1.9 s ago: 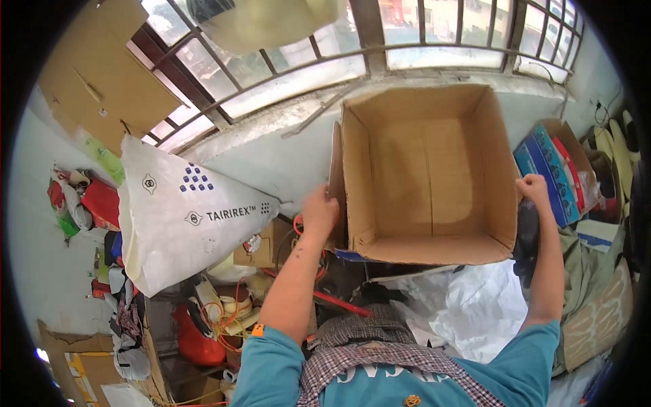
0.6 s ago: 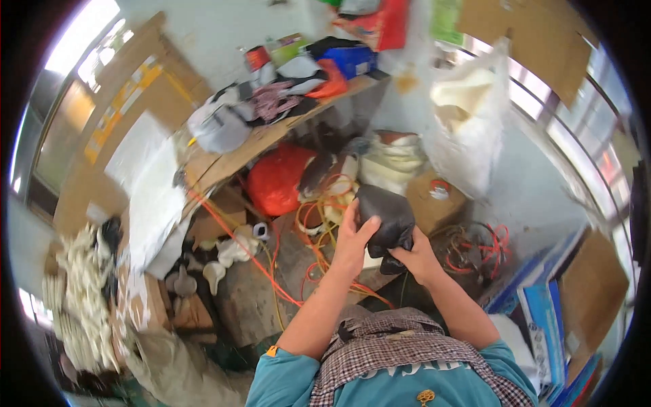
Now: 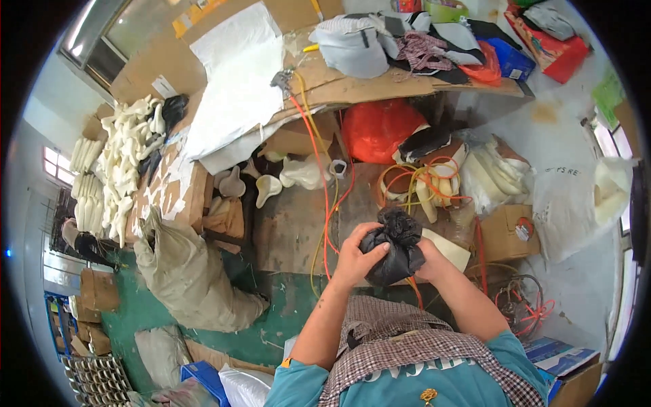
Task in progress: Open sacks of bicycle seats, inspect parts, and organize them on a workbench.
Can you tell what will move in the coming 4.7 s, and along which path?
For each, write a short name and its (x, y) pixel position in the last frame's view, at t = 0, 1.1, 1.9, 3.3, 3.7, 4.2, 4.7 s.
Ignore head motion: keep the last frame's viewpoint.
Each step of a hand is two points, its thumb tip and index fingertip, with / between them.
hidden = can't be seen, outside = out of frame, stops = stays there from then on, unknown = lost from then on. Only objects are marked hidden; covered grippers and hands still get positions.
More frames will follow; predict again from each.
black plastic bag: (394, 247) (271, 197) (275, 125) (264, 126) (279, 121) (272, 136) (257, 139)
left hand: (387, 249)/(379, 223) (246, 187)/(250, 191) (267, 116)/(259, 116) (256, 131)/(246, 118) (269, 133)/(266, 113) (264, 126)/(259, 126) (251, 150)/(243, 140)
right hand: (404, 232)/(388, 231) (276, 188)/(272, 179) (278, 116)/(276, 112) (262, 105)/(245, 91) (269, 93)/(264, 95) (272, 124)/(265, 117) (263, 121)/(258, 113)

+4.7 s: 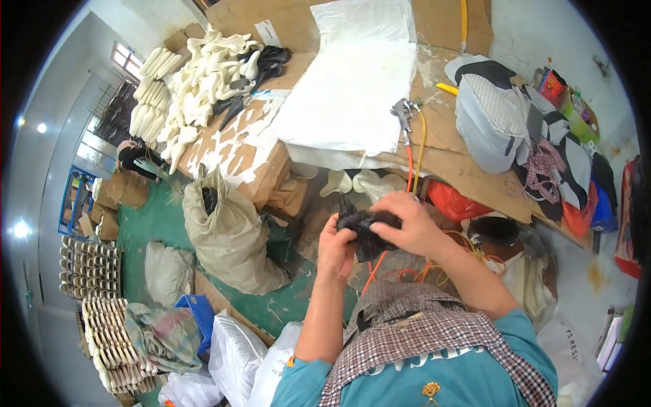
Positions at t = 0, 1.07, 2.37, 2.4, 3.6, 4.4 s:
black plastic bag: (366, 232) (389, 213) (402, 227) (399, 223) (488, 185) (485, 196)
left hand: (354, 232)/(349, 212) (355, 222)/(352, 201) (370, 211)/(374, 187) (372, 208)/(377, 189) (462, 168)/(453, 140) (406, 170)/(410, 162)
right hand: (380, 225)/(380, 211) (389, 230)/(394, 225) (407, 235)/(401, 222) (411, 235)/(404, 223) (494, 168)/(499, 152) (497, 181)/(493, 175)

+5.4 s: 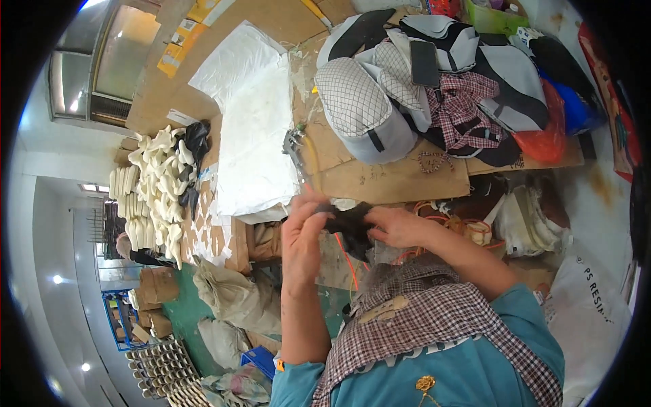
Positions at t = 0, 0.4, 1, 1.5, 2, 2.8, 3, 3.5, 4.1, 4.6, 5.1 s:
black plastic bag: (351, 226) (339, 228) (370, 258) (408, 255) (454, 251) (477, 56) (474, 61) (503, 82) (481, 91) (467, 100) (467, 100)
small ring-shaped snack: hidden hidden hidden hidden hidden hidden (507, 67) (521, 68) (546, 111) (447, 268) outside
left hand: (321, 218)/(330, 208) (308, 244)/(323, 237) (319, 272)/(328, 246) (377, 317)/(394, 311) (412, 317)/(432, 316) (430, 59)/(426, 61) (410, 63)/(405, 61) (368, 144)/(364, 129) (451, 121)/(448, 103) (374, 193)/(374, 174) (339, 337)/(338, 334)
right hand: (376, 232)/(372, 226) (353, 243)/(344, 240) (420, 260)/(419, 259) (379, 210)/(379, 207) (447, 218)/(448, 211) (502, 84)/(500, 81) (509, 72)/(503, 73) (524, 70)/(517, 64) (552, 117)/(546, 102) (457, 264)/(450, 238) outside

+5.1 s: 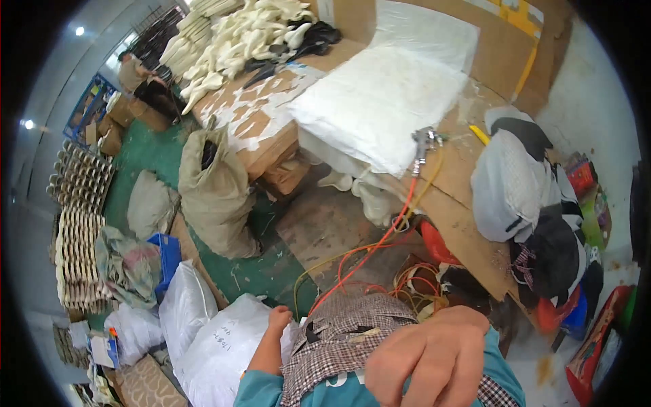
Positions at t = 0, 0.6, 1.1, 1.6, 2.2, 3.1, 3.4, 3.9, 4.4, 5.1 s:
small ring-shaped snack: outside (140, 378) hidden hidden hidden hidden hidden hidden hidden hidden
left hand: (291, 312)/(290, 307) (263, 345)/(262, 342) (268, 362)/(269, 360) (242, 327)/(244, 326) (236, 275)/(238, 275) (234, 194)/(235, 195) (230, 160)/(232, 160) (209, 177)/(209, 177) (185, 180)/(183, 180) (238, 180)/(230, 180)
right hand: outside (148, 390)/(139, 387) (135, 398)/(131, 397) (192, 279)/(188, 276) (208, 112)/(203, 108) (286, 36)/(283, 38) (225, 47)/(222, 48) (176, 94)/(179, 94) (280, 147)/(282, 147) (224, 155)/(230, 148)

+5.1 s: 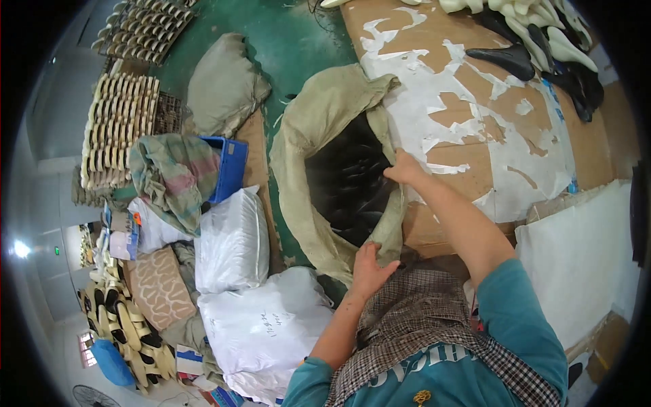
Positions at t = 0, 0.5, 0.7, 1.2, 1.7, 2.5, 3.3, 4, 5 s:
green woven sack of bicycle seats: (336, 173) (329, 185) (334, 192) (304, 225) (365, 215) (375, 206) (329, 219) (314, 229) (348, 216)
left hand: (394, 262)/(381, 245) (365, 277)/(368, 272) (347, 295)/(353, 284) (345, 319)/(349, 309) (327, 276)/(304, 270) (341, 292)/(345, 274) (272, 298)/(280, 290) (281, 292)/(275, 292) (356, 293)/(350, 283)
right hand: (386, 170)/(398, 153) (401, 193)/(406, 194) (406, 211)/(404, 212) (438, 250)/(428, 253) (509, 200)/(507, 202) (509, 183)/(510, 185) (468, 185)/(472, 187) (399, 203)/(387, 176) (407, 161)/(408, 164)

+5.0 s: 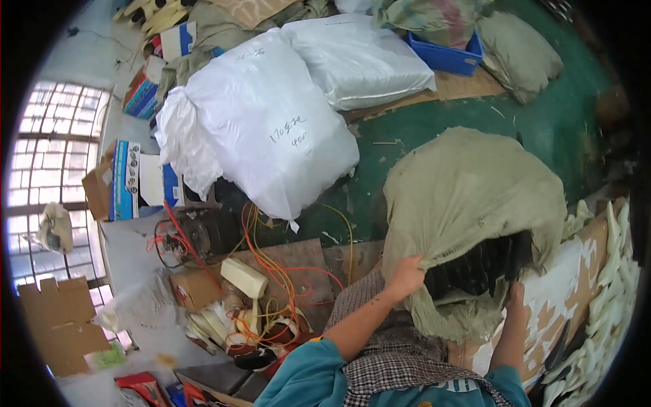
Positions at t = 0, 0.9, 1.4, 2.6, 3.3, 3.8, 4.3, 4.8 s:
green woven sack of bicycle seats: (470, 229) (371, 205) (327, 166) (345, 173) stops
stack of black bicycle seats: hidden hidden hidden (320, 209) (327, 210) (323, 207) (331, 204) (289, 183)
left hand: (417, 269)/(421, 255) (261, 228)/(267, 213) (244, 199)/(248, 191) (291, 224)/(281, 230) (303, 228)/(302, 228) (298, 223)/(309, 223) (311, 228)/(321, 221) (277, 237)/(276, 212)
right hand: (512, 280)/(507, 279) (456, 218)/(453, 210) (419, 144)/(414, 138) (341, 169)/(342, 139) (355, 208)/(362, 170) (344, 212)/(354, 182) (350, 214)/(360, 177) (327, 207)/(326, 169)

